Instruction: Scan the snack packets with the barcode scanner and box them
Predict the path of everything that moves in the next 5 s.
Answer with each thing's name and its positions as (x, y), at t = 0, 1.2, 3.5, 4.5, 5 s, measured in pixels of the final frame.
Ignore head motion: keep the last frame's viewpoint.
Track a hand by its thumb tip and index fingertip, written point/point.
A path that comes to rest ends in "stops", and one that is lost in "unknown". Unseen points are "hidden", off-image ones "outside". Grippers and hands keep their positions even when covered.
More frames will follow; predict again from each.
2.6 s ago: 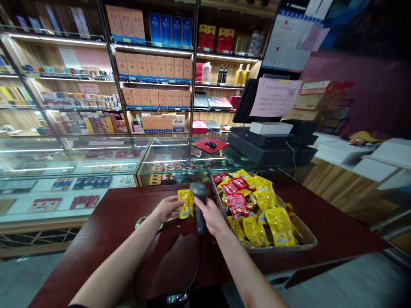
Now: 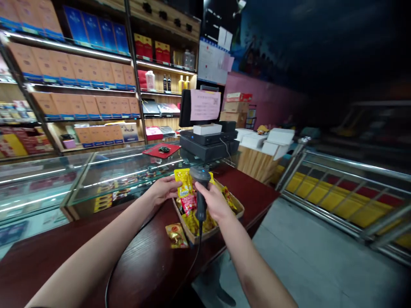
black barcode scanner: (201, 188) (178, 214) (138, 237) (135, 238) (138, 234)
gold snack packet: (176, 235) (173, 233) (124, 206) stops
left hand: (184, 184)/(183, 179) (176, 250)/(175, 225) (130, 204)/(128, 204) stops
right hand: (195, 183)/(194, 181) (172, 210)/(171, 205) (128, 239)/(131, 236) (125, 242)/(128, 238) (129, 235)/(132, 228)

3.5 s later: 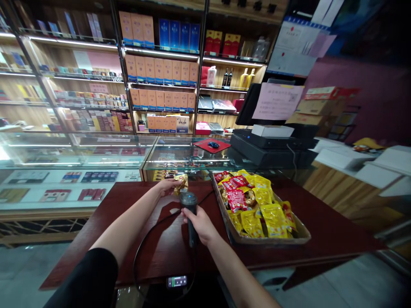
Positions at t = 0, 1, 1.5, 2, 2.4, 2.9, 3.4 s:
black barcode scanner: (189, 210) (188, 211) (191, 208) (241, 189) (265, 190) (247, 194) (252, 220)
gold snack packet: (181, 182) (181, 183) (182, 183) (229, 185) (245, 183) (242, 186) (238, 188)
left hand: (185, 183)/(182, 183) (184, 183)/(181, 183) (185, 182)/(183, 183) (229, 180)/(226, 180) (241, 186)/(235, 182) (209, 197)/(211, 191) (176, 210)/(177, 206)
right hand: (183, 209)/(184, 208) (181, 209)/(181, 208) (185, 205)/(186, 202) (236, 183)/(234, 178) (260, 185)/(256, 182) (244, 190)/(240, 186) (252, 219)/(244, 214)

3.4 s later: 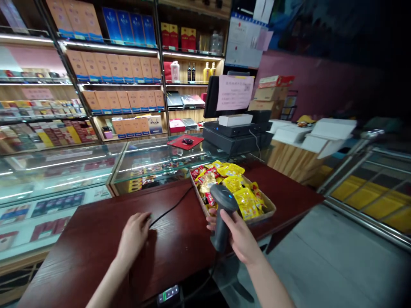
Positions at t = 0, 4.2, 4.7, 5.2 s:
black barcode scanner: (223, 211) (289, 199) (306, 212) (274, 204)
right hand: (223, 210)/(217, 207) (285, 203)/(271, 187) (292, 208)/(293, 200) (263, 203)/(261, 201)

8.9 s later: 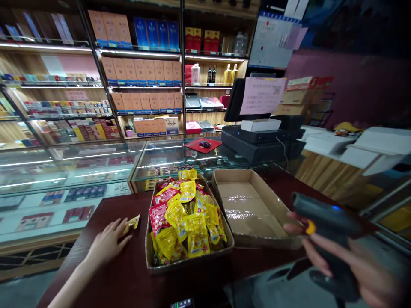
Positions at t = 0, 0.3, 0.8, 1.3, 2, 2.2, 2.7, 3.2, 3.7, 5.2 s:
black barcode scanner: (331, 238) (269, 257) (249, 240) (149, 264) outside outside (225, 233) (215, 224) (204, 194) (189, 243)
gold snack packet: (132, 224) (123, 199) (176, 194) hidden hidden hidden hidden hidden hidden hidden
yellow snack packet: (195, 234) (195, 234) (195, 234) (195, 234) (195, 234) (195, 234) (195, 234) (194, 231) (184, 201) (185, 192)
left hand: (126, 233)/(125, 220) (124, 213)/(125, 203) (169, 204)/(178, 189) (160, 280)/(171, 260) outside outside (190, 246)/(183, 241) (189, 237)/(181, 237) (187, 208)/(186, 199) (186, 199)/(184, 194)
right hand: (310, 232)/(293, 217) (256, 263)/(246, 257) (241, 244)/(236, 246) (173, 290)/(172, 237) outside outside (212, 233)/(212, 225) (202, 226)/(204, 219) (192, 196)/(194, 192) (177, 245)/(184, 235)

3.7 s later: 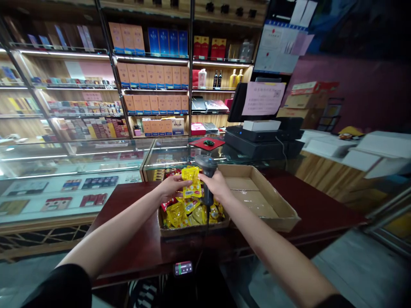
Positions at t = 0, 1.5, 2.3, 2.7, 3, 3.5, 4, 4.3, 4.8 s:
black barcode scanner: (207, 174) (194, 210) (234, 176) (279, 180) (279, 182) (221, 175) (208, 180) (205, 183) (207, 179)
yellow snack packet: (191, 181) (191, 177) (210, 173) (246, 179) (258, 197) stops
left hand: (194, 183)/(192, 179) (192, 179)/(191, 177) (215, 173)/(212, 172) (258, 176)/(252, 177) (246, 176)/(240, 176) (201, 167)/(198, 167) (192, 183)/(188, 180) (193, 185)/(190, 176) (194, 172)/(188, 172)
right hand: (198, 174)/(199, 172) (186, 208)/(190, 206) (223, 170)/(226, 169) (267, 175)/(269, 174) (266, 176)/(268, 175) (213, 170)/(213, 170) (197, 170)/(200, 173) (193, 172)/(196, 174) (198, 167)/(199, 168)

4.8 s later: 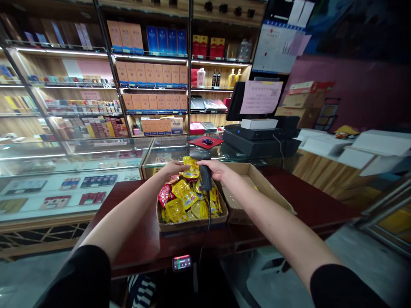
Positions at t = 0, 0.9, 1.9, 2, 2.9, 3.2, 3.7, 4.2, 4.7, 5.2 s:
black barcode scanner: (205, 175) (194, 193) (194, 195) (194, 195) (212, 178) (234, 167) (275, 174) (290, 170) (229, 171) (201, 183)
yellow snack packet: (190, 168) (188, 164) (188, 167) (187, 166) (191, 170) (212, 168) (256, 172) (273, 174) (262, 184) (251, 194)
left hand: (192, 169)/(186, 169) (192, 168)/(185, 167) (191, 171)/(185, 170) (191, 171)/(185, 169) (194, 171)/(189, 169) (213, 170)/(208, 166) (258, 173)/(250, 170) (270, 170)/(262, 167) (208, 168)/(205, 165) (178, 195)/(176, 192)
right hand: (197, 164)/(198, 164) (185, 188)/(189, 187) (186, 189)/(190, 189) (185, 190)/(189, 189) (207, 167)/(206, 172) (238, 154)/(228, 162) (268, 168)/(267, 168) (284, 166)/(285, 168) (223, 163)/(222, 163) (195, 187)/(195, 184)

